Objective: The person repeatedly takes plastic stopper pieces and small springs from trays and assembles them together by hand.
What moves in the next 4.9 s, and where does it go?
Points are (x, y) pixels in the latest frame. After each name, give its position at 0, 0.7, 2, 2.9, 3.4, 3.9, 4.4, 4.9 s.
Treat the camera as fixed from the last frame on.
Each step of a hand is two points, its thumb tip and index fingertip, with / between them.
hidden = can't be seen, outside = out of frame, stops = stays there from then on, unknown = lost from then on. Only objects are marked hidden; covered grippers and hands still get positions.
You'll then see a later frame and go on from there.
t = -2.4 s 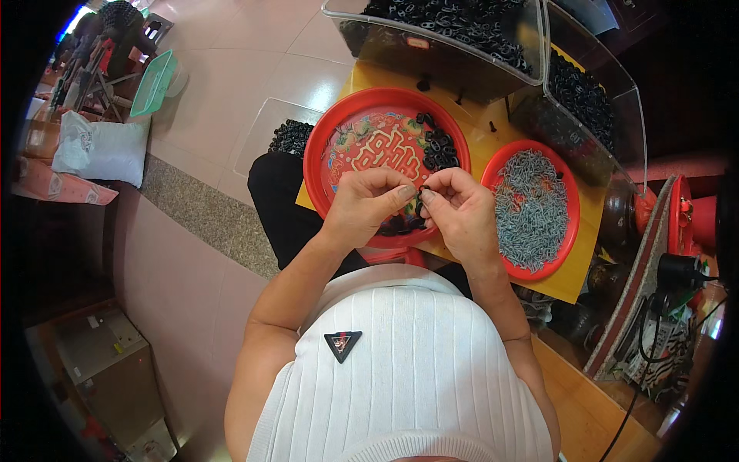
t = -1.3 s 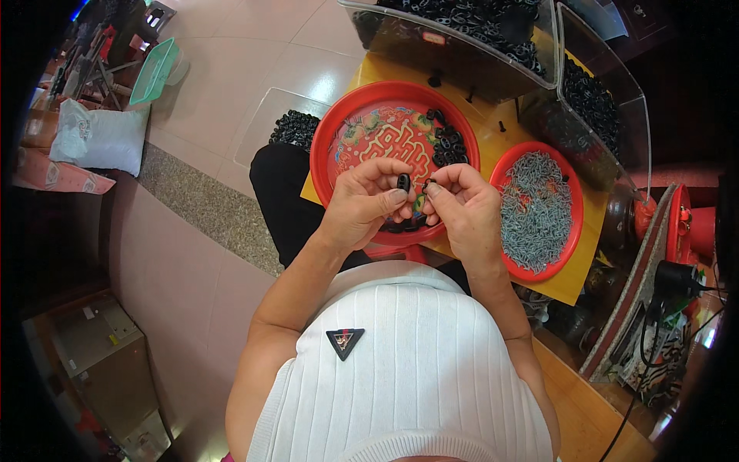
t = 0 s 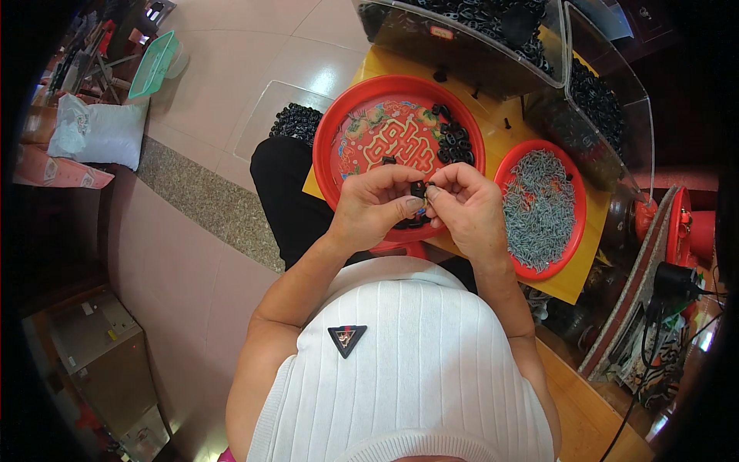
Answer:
black plastic stopper plunger: hidden hidden hidden hidden hidden hidden (427, 162) (418, 178)
left hand: (416, 203)/(421, 177) (414, 201)/(419, 177) (414, 195)/(415, 169) (386, 186)/(387, 169) (357, 169)/(364, 152) (373, 188)/(375, 161) (392, 169)/(396, 160) (400, 168)/(403, 165)
right hand: (430, 189)/(429, 186) (430, 187)/(428, 182) (436, 179)/(426, 176) (480, 137)/(479, 131) (447, 147)/(442, 139) (449, 152)/(443, 137) (432, 168)/(431, 156) (423, 180)/(420, 176)

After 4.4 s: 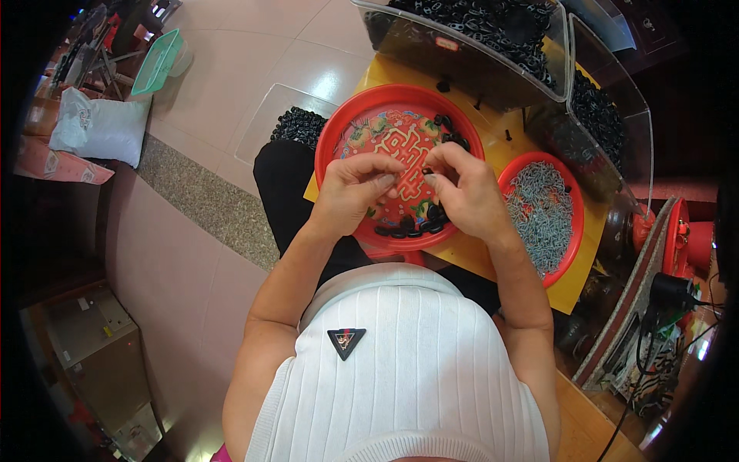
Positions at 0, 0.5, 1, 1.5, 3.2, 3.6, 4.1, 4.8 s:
black plastic stopper plunger: (427, 172) (419, 189) (417, 190) (418, 191) (471, 201) (472, 201) (451, 196) (434, 185)
small metal spring: hidden (412, 189) (412, 192) (413, 193) (465, 198) (466, 199) (446, 201) (429, 192)
left hand: (393, 178)/(397, 170) (400, 178)/(404, 175) (403, 179)/(408, 179) (402, 182)/(408, 181) (435, 150)/(440, 139) (437, 157)/(446, 149) (424, 194)/(428, 184) (410, 199)/(411, 180)
right hand: (432, 179)/(432, 167) (423, 190)/(420, 187) (419, 192)/(417, 189) (419, 194)/(417, 191) (475, 201)/(473, 200) (475, 202)/(472, 200) (454, 197)/(450, 193) (441, 187)/(436, 181)

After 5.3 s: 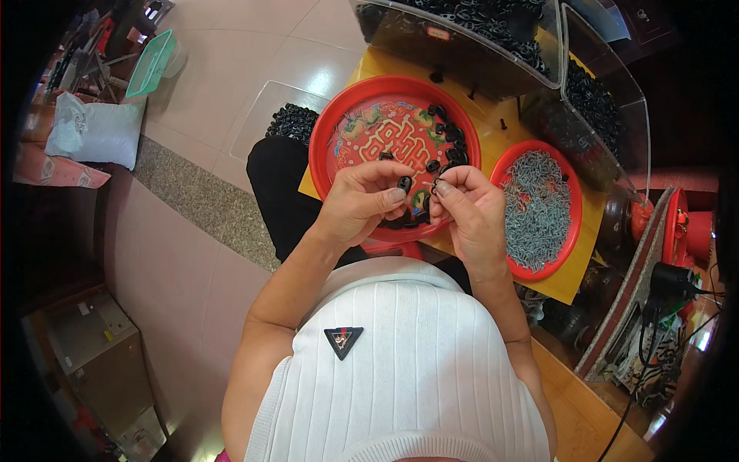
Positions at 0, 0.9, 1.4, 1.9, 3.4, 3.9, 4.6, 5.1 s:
black plastic stopper plunger: (438, 182) (425, 185) (423, 183) (421, 183) hidden hidden hidden hidden
left hand: (401, 197)/(410, 173) (409, 199)/(414, 173) (411, 197)/(417, 173) (410, 197)/(418, 172) (369, 256)/(373, 250) (335, 293)/(337, 286) (359, 293)/(352, 275) (323, 184)/(320, 178)
right hand: (442, 185)/(439, 181) (426, 187)/(426, 186) (424, 185)/(424, 184) (427, 184)/(424, 177) (597, 113)/(588, 105) (459, 132)/(456, 125) (441, 144)/(436, 134) (430, 192)/(425, 188)

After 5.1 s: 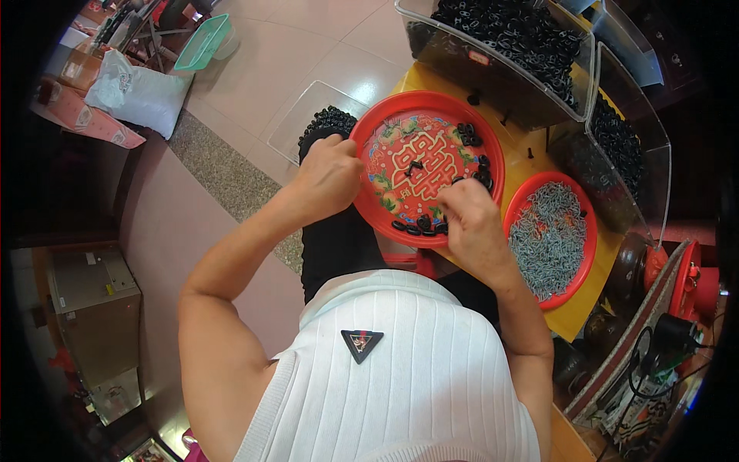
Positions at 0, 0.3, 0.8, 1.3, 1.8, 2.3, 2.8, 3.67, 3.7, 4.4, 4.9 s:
black plastic stopper plunger: hidden hidden hidden hidden (454, 197) (446, 200) (450, 198) (472, 186) (472, 186) (469, 186) (450, 190)
small metal spring: hidden hidden hidden hidden (440, 193) (440, 201) (445, 200) hidden hidden (465, 191) (446, 187)
black plastic stopper shell: hidden hidden hidden hidden hidden hidden hidden hidden hidden (435, 154) (441, 187)
left hand: (354, 182)/(352, 175) (369, 178)/(370, 173) (364, 177)/(363, 172) (397, 180)/(396, 170) (433, 198)/(441, 170) (433, 201)/(440, 172) (440, 201)/(448, 184) (449, 138)/(466, 130) (450, 138)/(465, 131) (429, 160)/(442, 143) (430, 183)/(437, 173)
right hand: (452, 204)/(448, 199) (445, 220)/(444, 214) (448, 213)/(447, 209) (448, 207)/(448, 204) (457, 200)/(456, 190) (450, 206)/(451, 199) (453, 205)/(453, 199) (478, 190)/(475, 179) (477, 191)/(474, 179) (474, 188)/(470, 179) (460, 190)/(452, 181)

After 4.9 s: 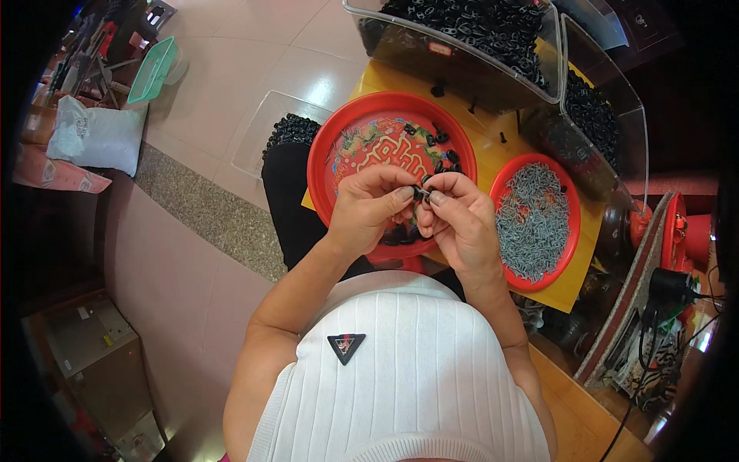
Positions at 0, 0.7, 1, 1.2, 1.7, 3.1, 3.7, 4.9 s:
black plastic stopper shell: (417, 193) (415, 204) (400, 194) (403, 199) (410, 203) (415, 210) (424, 201) hidden
left hand: (405, 192)/(410, 179) (410, 212)/(419, 192) (392, 201)/(399, 179) (398, 208)/(404, 184) (405, 216)/(410, 191) (407, 218)/(417, 198) (418, 211)/(426, 189) (379, 148)/(380, 135)
right hand: (437, 194)/(428, 185) (435, 192)/(428, 186) (435, 199)/(433, 194) (429, 202)/(427, 197) (427, 205)/(426, 199) (427, 208)/(424, 200) (435, 197)/(431, 193) (502, 171)/(500, 163)

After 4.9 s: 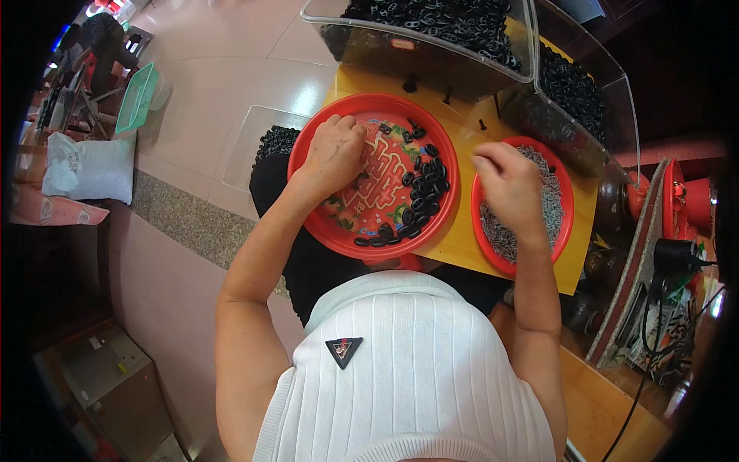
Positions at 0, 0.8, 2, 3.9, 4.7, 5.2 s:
black plastic stopper plunger: hidden hidden (389, 186) (454, 178) (426, 179) (406, 189)
small metal spring: hidden hidden (382, 187) (447, 175) (422, 183) (405, 182)
black plastic stopper shell: hidden hidden hidden hidden (410, 180) (396, 188)
left hand: (359, 151)/(358, 138) (352, 159)/(351, 153) (371, 180)/(375, 178) (421, 134)/(421, 122) (403, 183)/(406, 175) (387, 194)/(391, 184)
right hand: (483, 159)/(480, 152) (388, 137)/(389, 126) (393, 187)/(390, 183) (457, 180)/(455, 178) (435, 178)/(428, 176) (416, 184)/(411, 182)

